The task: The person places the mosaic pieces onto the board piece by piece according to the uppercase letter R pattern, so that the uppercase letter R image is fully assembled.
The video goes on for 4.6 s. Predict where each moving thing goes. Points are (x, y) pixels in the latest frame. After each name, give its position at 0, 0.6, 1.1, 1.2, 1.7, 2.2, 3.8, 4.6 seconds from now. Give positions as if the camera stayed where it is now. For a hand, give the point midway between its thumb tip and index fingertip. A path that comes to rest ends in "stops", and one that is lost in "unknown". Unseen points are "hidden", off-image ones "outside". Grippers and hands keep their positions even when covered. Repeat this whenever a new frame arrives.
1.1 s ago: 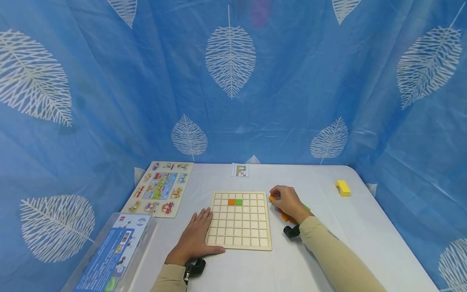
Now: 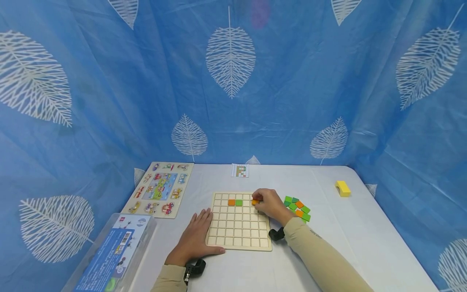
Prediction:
right hand: (255, 202) (251, 202) (247, 203) (247, 203) (247, 202) (249, 201) (272, 195) (292, 195)

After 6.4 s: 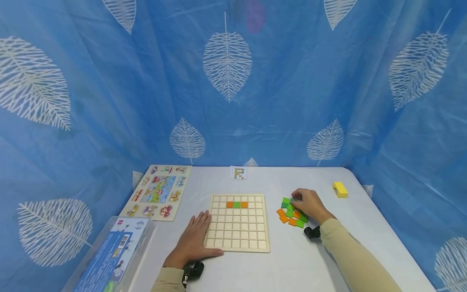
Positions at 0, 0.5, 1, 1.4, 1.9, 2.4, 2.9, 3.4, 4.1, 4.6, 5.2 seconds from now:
dark green rounded mosaic tile: (293, 200) (292, 200) (293, 200) (291, 199) (282, 198) (266, 202) (258, 204) (255, 205) (251, 205) stops
right hand: (293, 200) (293, 201) (295, 198) (294, 196) (283, 194) (266, 197) (257, 200) (252, 200) (249, 202) stops

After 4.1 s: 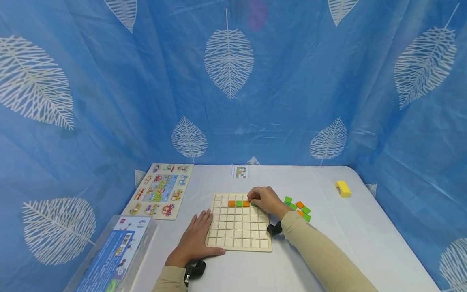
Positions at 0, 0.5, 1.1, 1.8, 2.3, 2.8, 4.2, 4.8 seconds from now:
right hand: (251, 201) (250, 204) (251, 203) (253, 203) (254, 201) (260, 199) (285, 195) (291, 196)

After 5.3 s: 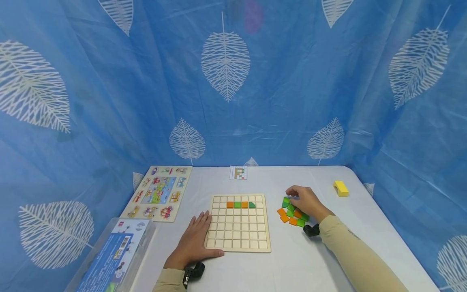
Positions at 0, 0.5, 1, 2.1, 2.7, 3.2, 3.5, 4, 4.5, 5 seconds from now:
light green square mosaic tile: (286, 200) (286, 200) (286, 199) (286, 199) (286, 199) (284, 199) (282, 199) (276, 200) (271, 202) (263, 204)
right hand: (290, 198) (289, 199) (289, 199) (286, 200) (287, 199) (285, 198) (283, 199) (278, 200) (271, 202) (264, 204)

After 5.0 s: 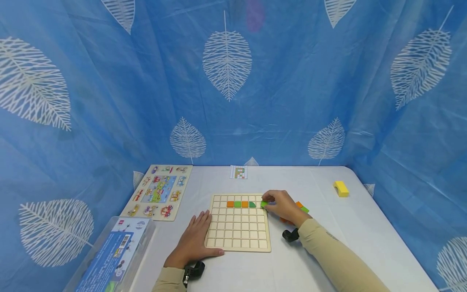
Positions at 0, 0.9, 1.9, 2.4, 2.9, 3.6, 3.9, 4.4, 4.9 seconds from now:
light green square mosaic tile: (263, 204) (254, 210) stops
right hand: (264, 204) (254, 211) (252, 213) (253, 212) (254, 212) (266, 201) (273, 197) (281, 196) (283, 199)

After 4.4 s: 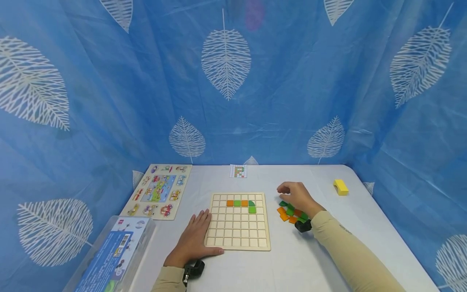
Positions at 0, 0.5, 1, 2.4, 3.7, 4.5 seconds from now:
right hand: (280, 195) (282, 198) (284, 202) (283, 205) (283, 200) (281, 201)

